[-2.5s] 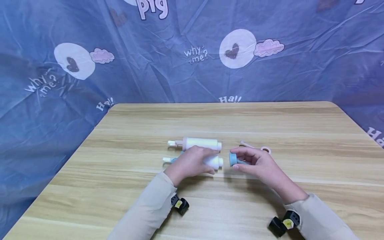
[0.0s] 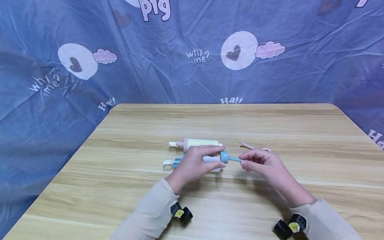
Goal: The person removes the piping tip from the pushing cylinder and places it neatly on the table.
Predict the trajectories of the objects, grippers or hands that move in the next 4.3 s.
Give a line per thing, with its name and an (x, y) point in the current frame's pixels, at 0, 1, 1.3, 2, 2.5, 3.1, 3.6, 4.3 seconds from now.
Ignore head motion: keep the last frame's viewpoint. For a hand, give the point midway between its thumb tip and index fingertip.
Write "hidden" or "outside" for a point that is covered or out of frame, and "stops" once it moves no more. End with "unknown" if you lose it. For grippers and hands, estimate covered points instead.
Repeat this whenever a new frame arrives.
blue screw ring cap: (224, 157) (226, 159) (227, 160) (226, 161) (227, 160) (229, 160) (234, 160) (256, 155)
thin blue piping tip: (235, 159) (220, 159) (220, 160) (220, 160) (220, 160) (221, 160) (225, 159) (238, 158)
left hand: (229, 158) (232, 160) (233, 161) (232, 161) (231, 161) (234, 162) (236, 161) (244, 159)
right hand: (246, 162) (239, 162) (238, 162) (239, 159) (234, 159) (234, 161) (241, 160) (262, 154)

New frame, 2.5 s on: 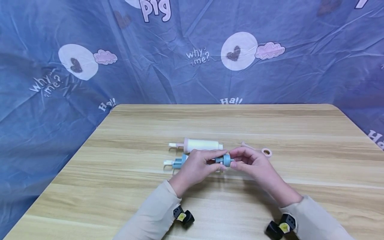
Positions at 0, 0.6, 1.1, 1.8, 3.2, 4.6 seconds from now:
blue screw ring cap: (227, 160) (229, 161) (235, 160) (256, 155) (271, 165) (270, 165)
thin blue piping tip: (220, 160) (222, 161) (225, 159) (238, 158) (256, 167) (255, 166)
left hand: (232, 161) (234, 162) (236, 161) (245, 159) (264, 169) (262, 169)
right hand: (234, 160) (234, 162) (241, 160) (262, 154) (274, 164) (272, 164)

